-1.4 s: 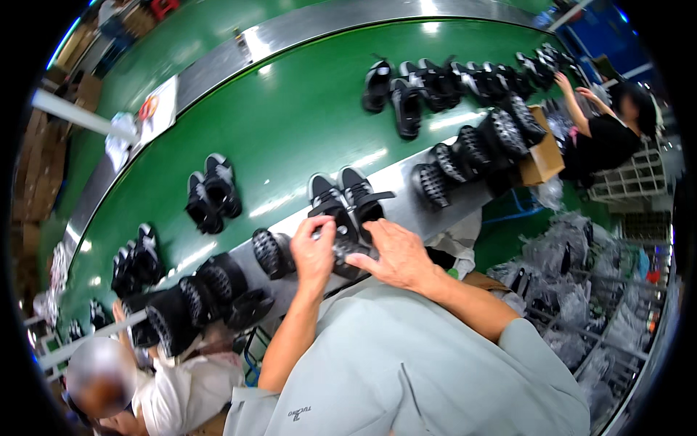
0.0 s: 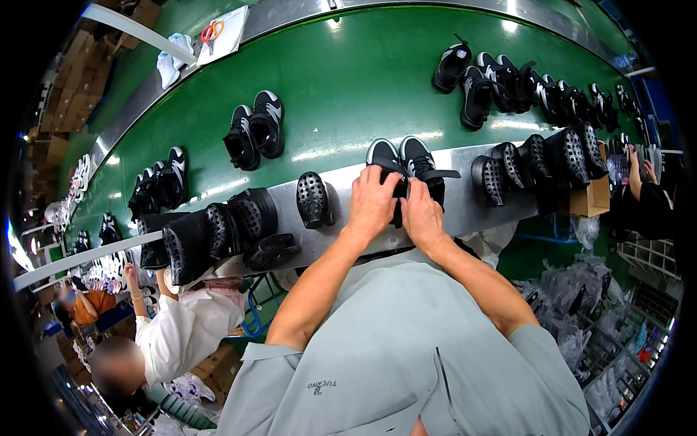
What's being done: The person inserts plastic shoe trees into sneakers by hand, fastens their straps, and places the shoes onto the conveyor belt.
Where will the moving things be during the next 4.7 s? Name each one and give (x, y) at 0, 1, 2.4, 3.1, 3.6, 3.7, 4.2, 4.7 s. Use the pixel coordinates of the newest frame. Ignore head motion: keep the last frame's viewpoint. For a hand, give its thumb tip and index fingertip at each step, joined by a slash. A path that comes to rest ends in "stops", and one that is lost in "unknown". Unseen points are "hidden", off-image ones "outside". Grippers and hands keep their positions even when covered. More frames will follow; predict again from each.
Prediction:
black and grey strap sneaker: (384, 169) (381, 181) (379, 193) (370, 181) (370, 175) (373, 178) stops
left hand: (392, 194)/(394, 180) (382, 213)/(365, 189) (373, 224)/(362, 193) (368, 219)/(356, 196) (373, 219)/(342, 186) (370, 214)/(342, 188) (378, 214)/(368, 217) (373, 206)/(368, 213)
right hand: (401, 200)/(409, 183) (405, 201)/(407, 194) (407, 188)/(412, 181) (388, 206)/(395, 199) (400, 203)/(402, 194) (397, 206)/(402, 196) (380, 213)/(389, 212) (377, 213)/(386, 213)

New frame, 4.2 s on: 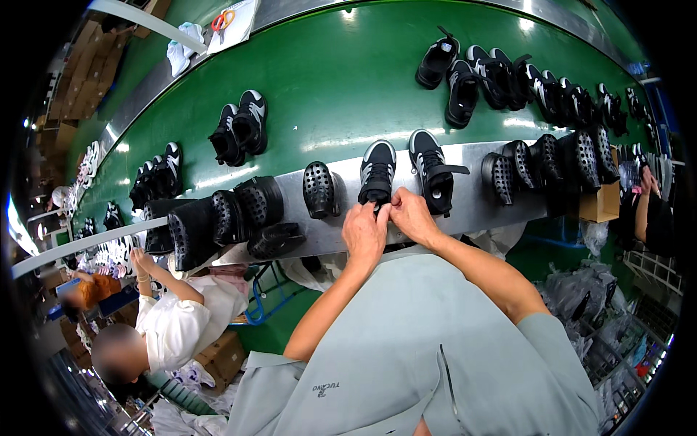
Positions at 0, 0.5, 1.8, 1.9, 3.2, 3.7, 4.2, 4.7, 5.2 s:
black and grey strap sneaker: (377, 177) (380, 175) (379, 180) (379, 180) (379, 180) (379, 180) (379, 180) (374, 178) (378, 150)
black and grey strap sneaker: (432, 171) (432, 171) (438, 160) (438, 160) (433, 175) (429, 171) (431, 171) (409, 178) (417, 143)
left hand: (385, 206)/(375, 210) (380, 199)/(375, 205) (433, 187)/(421, 183) (432, 186)/(419, 182) (410, 185)/(405, 194) (414, 193)/(408, 196) (406, 197)/(408, 190) (380, 228)/(391, 209) (415, 194)/(406, 181)
right hand: (388, 206)/(397, 206) (384, 206)/(393, 207) (421, 192)/(427, 195) (419, 193)/(425, 197) (435, 183)/(437, 190) (427, 193)/(430, 199) (421, 204)/(430, 191) (416, 205)/(421, 194) (471, 121)/(474, 97)

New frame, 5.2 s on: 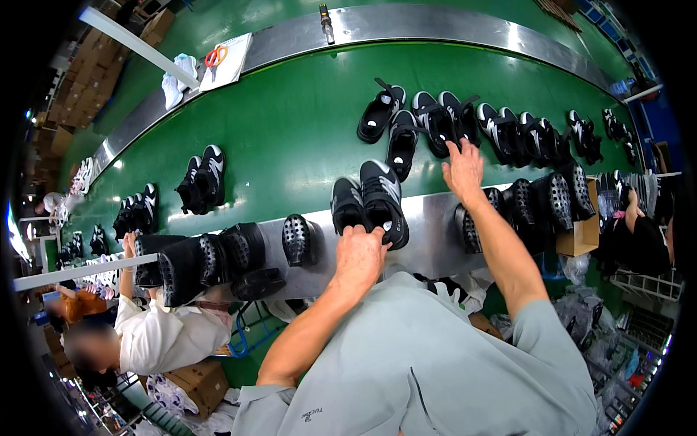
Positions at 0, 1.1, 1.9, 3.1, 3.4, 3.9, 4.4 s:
black and grey strap sneaker: (348, 207) (225, 174) stops
black and grey strap sneaker: (383, 202) (246, 166) stops
black and grey strap sneaker: (380, 113) (356, 129) (356, 221) (356, 221) (356, 221) (359, 226) (363, 221)
black and grey strap sneaker: (402, 144) (394, 143) (401, 222) (413, 219) (415, 224) (410, 223) (402, 218)
left hand: (385, 246)/(376, 234) (380, 169)/(384, 162) (397, 227)/(398, 210) (414, 232)/(419, 223) (412, 248)/(406, 206) (392, 264)/(383, 247) (330, 254)/(309, 241)
right hand: (445, 168)/(449, 144) (394, 181)/(400, 170) (454, 254)/(477, 238) (414, 249)/(427, 246) (424, 246)/(435, 232) (418, 238)/(424, 230) (415, 245)/(431, 243)

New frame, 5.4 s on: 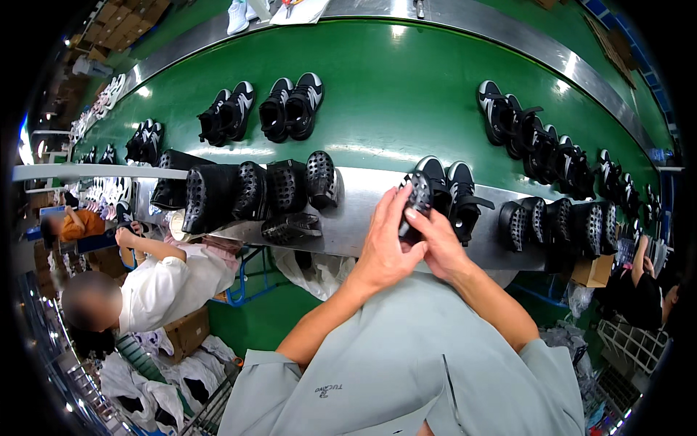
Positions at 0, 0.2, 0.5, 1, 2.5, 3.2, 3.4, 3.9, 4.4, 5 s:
black and grey strap sneaker: (433, 182) (433, 182) (432, 189) (435, 183) (415, 189) (410, 188) (407, 195) (402, 177) (323, 112) (306, 110)
black and grey strap sneaker: (463, 202) (463, 202) (463, 202) (463, 202) (463, 202) (463, 202) (463, 202) (435, 189) (359, 115) (337, 113)
black and grey strap sneaker: (493, 112) (493, 112) (493, 112) (493, 112) (493, 112) (493, 112) (493, 112) (493, 112) (493, 112) (430, 164)
black and grey strap sneaker: (517, 125) (517, 125) (517, 125) (517, 125) (517, 125) (517, 125) (517, 125) (517, 125) (517, 125) (465, 168)
black perforated plastic shoe tree: (415, 205) (419, 236) (435, 230) (443, 219) hidden hidden hidden hidden hidden hidden
left hand: (418, 231)/(401, 185) (420, 205)/(410, 187) (434, 200)/(430, 200) (437, 200)/(437, 188) (403, 207)/(406, 197) (409, 226)/(416, 216) (406, 245)/(415, 233) (425, 230)/(422, 215) (351, 157)/(352, 133) (390, 217)/(385, 190)
right hand: (414, 211)/(404, 208) (426, 231)/(418, 228) (433, 253)/(455, 242) (449, 233)/(464, 233) (420, 211)/(432, 210) (432, 229)/(440, 226) (479, 234)/(489, 229) (456, 232)/(455, 227) (495, 194)/(505, 170) (436, 196)/(443, 188)

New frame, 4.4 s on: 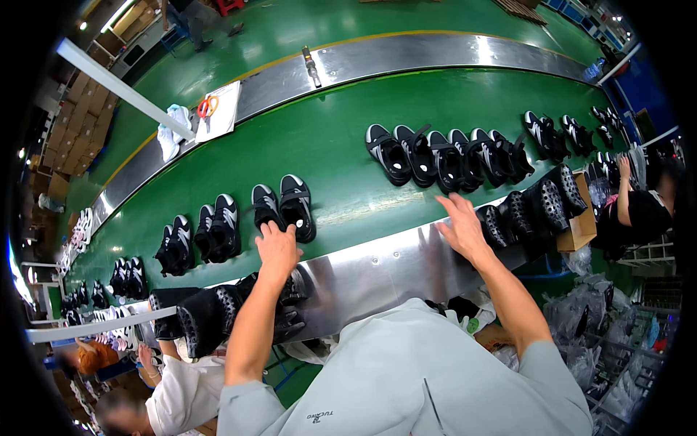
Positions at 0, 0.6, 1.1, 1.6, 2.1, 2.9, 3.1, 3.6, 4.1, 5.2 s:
black and grey strap sneaker: (268, 213) (246, 227) stops
black and grey strap sneaker: (296, 207) (276, 215) stops
black and grey strap sneaker: (388, 155) (370, 228) (367, 255) (361, 250) (361, 250) (363, 262) (369, 261) (355, 272) (355, 272) (368, 273)
black and grey strap sneaker: (416, 155) (401, 217) (401, 260) (403, 261) (409, 250) (405, 255) (402, 254) (396, 263) stops
black perforated plastic shoe tree: (493, 226) (493, 226) (493, 226) (462, 257) hidden hidden hidden hidden hidden hidden
black perforated plastic shoe tree: hidden hidden hidden hidden hidden (281, 281) (281, 281) (280, 281) (377, 304) (376, 273)
left hand: (300, 251)/(293, 230) (352, 291)/(338, 270) (386, 274)/(371, 253) (398, 257)/(393, 256) (414, 263)/(419, 243) (374, 283)/(361, 272) (372, 278)/(364, 265) (295, 293)/(277, 290) (375, 271)/(370, 264) (363, 248)/(357, 255)
right hand: (440, 225)/(439, 198) (387, 253)/(391, 242) (464, 271)/(482, 259) (460, 279)/(475, 276) (420, 279)/(429, 270) (421, 265)/(423, 259) (418, 266)/(429, 261) (385, 294)/(400, 288) (377, 300)/(378, 300) (385, 286)/(397, 275)

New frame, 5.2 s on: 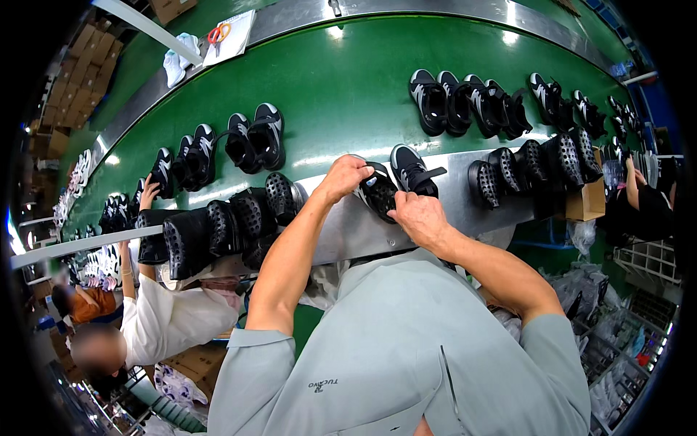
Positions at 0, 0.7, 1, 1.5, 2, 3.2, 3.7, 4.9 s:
black and grey strap sneaker: (377, 190) (370, 182) (368, 183) (363, 179) (363, 185) (375, 234) (343, 190) (345, 190)
left hand: (371, 171)/(364, 179) (379, 193)/(367, 177) (361, 202)/(355, 186) (366, 202)/(368, 193) (355, 211)/(350, 192) (339, 226)/(365, 202) (343, 212)/(335, 208) (393, 203)/(382, 196)
right hand: (391, 213)/(405, 203) (391, 202)/(393, 189) (382, 205)/(396, 188) (381, 206)/(387, 197) (380, 210)/(384, 199) (369, 220)/(372, 217) (363, 214)/(373, 201) (413, 218)/(424, 210)

